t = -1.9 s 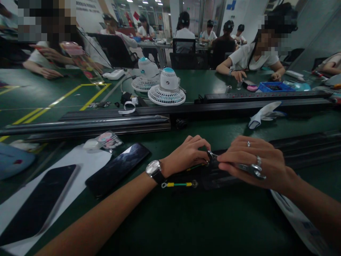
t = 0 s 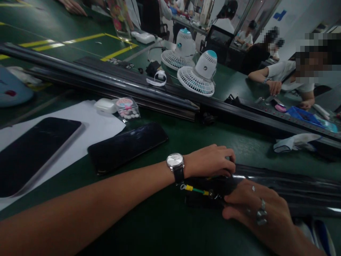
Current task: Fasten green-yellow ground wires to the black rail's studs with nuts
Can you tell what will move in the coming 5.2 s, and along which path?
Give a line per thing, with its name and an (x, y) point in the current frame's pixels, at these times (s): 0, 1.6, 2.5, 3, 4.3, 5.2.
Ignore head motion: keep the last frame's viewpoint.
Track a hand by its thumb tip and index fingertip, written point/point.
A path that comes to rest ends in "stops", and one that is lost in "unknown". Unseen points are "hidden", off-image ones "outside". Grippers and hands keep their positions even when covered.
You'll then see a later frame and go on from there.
green-yellow ground wire: (198, 191) (198, 191) (198, 191) (198, 191) (198, 199) (197, 199)

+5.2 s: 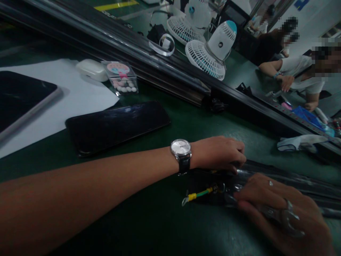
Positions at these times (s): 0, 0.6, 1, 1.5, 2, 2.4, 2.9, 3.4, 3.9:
silver open-end wrench: (262, 209) (270, 218) (259, 215) (265, 216) (258, 219) (263, 220) (256, 216) (265, 220) (259, 218)
left hand: (236, 172)/(239, 168) (234, 167)/(246, 168) (235, 171)/(239, 167) (236, 169)/(242, 168) (236, 164)/(242, 168) (235, 169)/(241, 167) (234, 167)/(240, 169) (235, 170)/(241, 169) (235, 169)/(239, 169)
right hand: (245, 200)/(240, 202) (256, 213)/(244, 208) (241, 206)/(238, 209) (251, 212)/(241, 206) (248, 214)/(233, 212) (245, 213)/(237, 211) (242, 210)/(234, 207) (245, 211)/(239, 210) (239, 213)/(235, 209)

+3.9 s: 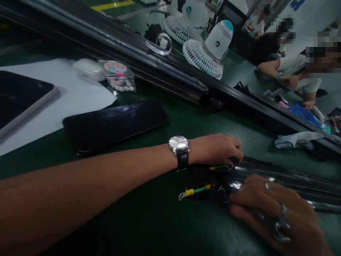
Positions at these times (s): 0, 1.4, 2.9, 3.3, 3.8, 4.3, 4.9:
silver open-end wrench: (256, 212) (264, 217) (267, 220) (259, 215) (266, 220) (259, 216) (255, 211)
right hand: (237, 208)/(233, 204) (254, 211)/(240, 206) (251, 211)/(246, 210) (242, 208)/(240, 210) (252, 209)/(246, 213) (241, 208)/(236, 206) (240, 202)/(236, 204)

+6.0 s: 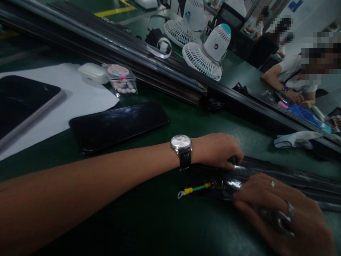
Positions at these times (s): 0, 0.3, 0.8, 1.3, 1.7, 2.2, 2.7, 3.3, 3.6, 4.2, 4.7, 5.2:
silver open-end wrench: (260, 210) (254, 204) (264, 207) (254, 208) (264, 210) (250, 208) (261, 208) (258, 223) (268, 209) (255, 214) (259, 205) (260, 211)
left hand: (233, 169)/(239, 165) (229, 168)/(233, 164) (233, 169)/(238, 165) (232, 165)/(234, 164) (231, 167)/(234, 162) (232, 167)/(232, 164) (230, 166)/(232, 165) (238, 161)/(233, 166) (236, 163)/(233, 166) (237, 162)/(234, 167) (235, 162)/(234, 166) (239, 160)/(236, 167)
right hand: (242, 203)/(239, 206) (239, 202)/(234, 199) (250, 206)/(243, 200) (242, 207)/(233, 204) (251, 210)/(243, 205) (238, 207)/(230, 203) (245, 209)/(241, 203) (251, 224)/(237, 221) (249, 207)/(244, 201) (248, 209)/(236, 208) (241, 199)/(240, 200) (251, 207)/(238, 206)

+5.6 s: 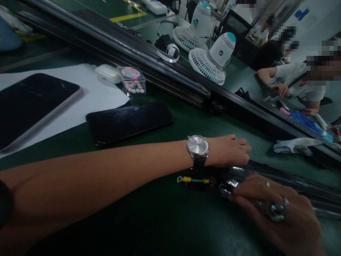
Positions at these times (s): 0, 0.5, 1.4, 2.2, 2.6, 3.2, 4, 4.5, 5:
silver open-end wrench: (254, 202) (252, 212) (247, 204) (249, 190) (251, 191) (249, 198) (247, 207) (247, 186) (251, 193)
right hand: (239, 198)/(236, 195) (245, 209)/(233, 208) (233, 200)/(234, 199) (241, 192)/(236, 190) (235, 190)/(235, 188) (230, 193)/(232, 190) (238, 202)/(226, 198) (237, 187)/(231, 186) (238, 193)/(232, 189)

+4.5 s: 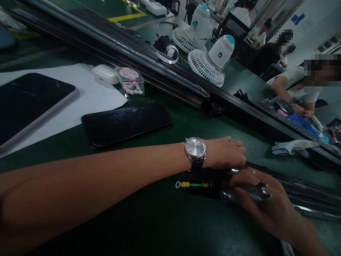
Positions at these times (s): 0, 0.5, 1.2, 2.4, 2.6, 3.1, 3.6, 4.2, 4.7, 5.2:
silver open-end wrench: (247, 190) (252, 197) (248, 202) (253, 215) (259, 207) (250, 205) (258, 209) (245, 214) (254, 208) (259, 215)
right hand: (237, 191)/(231, 189) (238, 197)/(232, 194) (237, 198)/(230, 198) (246, 209)/(229, 203) (244, 205)/(238, 200) (236, 200)/(233, 199) (244, 203)/(237, 203) (238, 205)/(226, 203) (238, 202)/(233, 203) (247, 207)/(235, 202)

